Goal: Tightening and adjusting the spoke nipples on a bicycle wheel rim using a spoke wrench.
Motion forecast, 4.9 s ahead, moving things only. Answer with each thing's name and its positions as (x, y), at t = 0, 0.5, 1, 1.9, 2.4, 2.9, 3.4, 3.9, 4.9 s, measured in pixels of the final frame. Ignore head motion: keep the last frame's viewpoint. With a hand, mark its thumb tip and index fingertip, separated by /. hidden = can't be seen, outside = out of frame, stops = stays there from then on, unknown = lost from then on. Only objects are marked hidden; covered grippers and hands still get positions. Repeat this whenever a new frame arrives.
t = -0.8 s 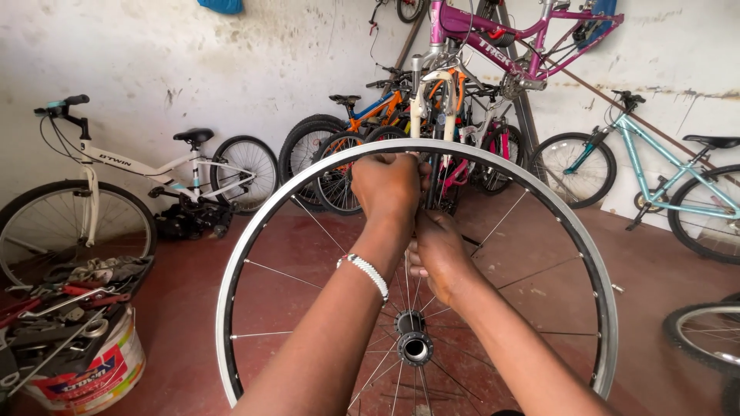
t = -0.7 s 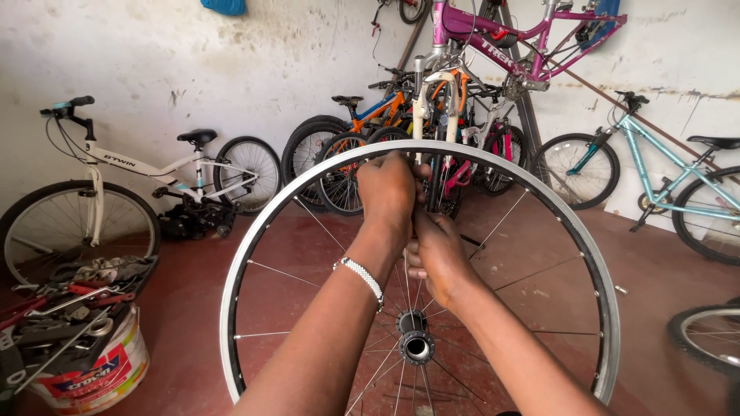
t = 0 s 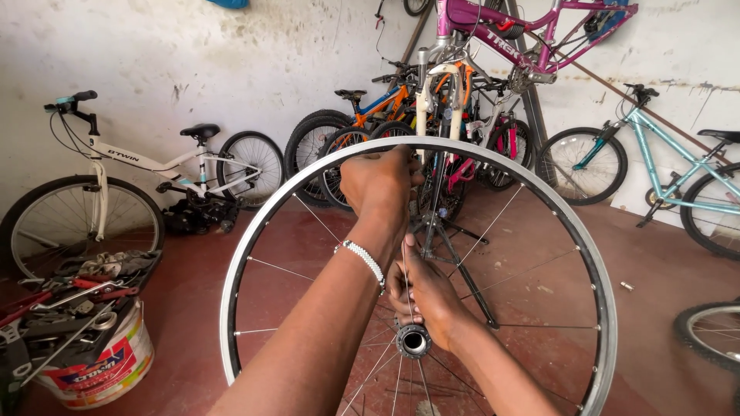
left hand: (400, 153)/(410, 165) (401, 143)/(393, 164) (424, 153)/(421, 164) (423, 154)/(430, 163) (432, 145)/(423, 123) (426, 148)/(434, 143) (417, 145)/(432, 143) stops
right hand: (412, 237)/(401, 293) (416, 234)/(418, 291) (418, 257)/(412, 283) (426, 241)/(418, 292) (429, 241)/(421, 292) (424, 163)/(433, 166) (429, 156)/(435, 158) (430, 159)/(430, 165) (434, 163)/(432, 165)

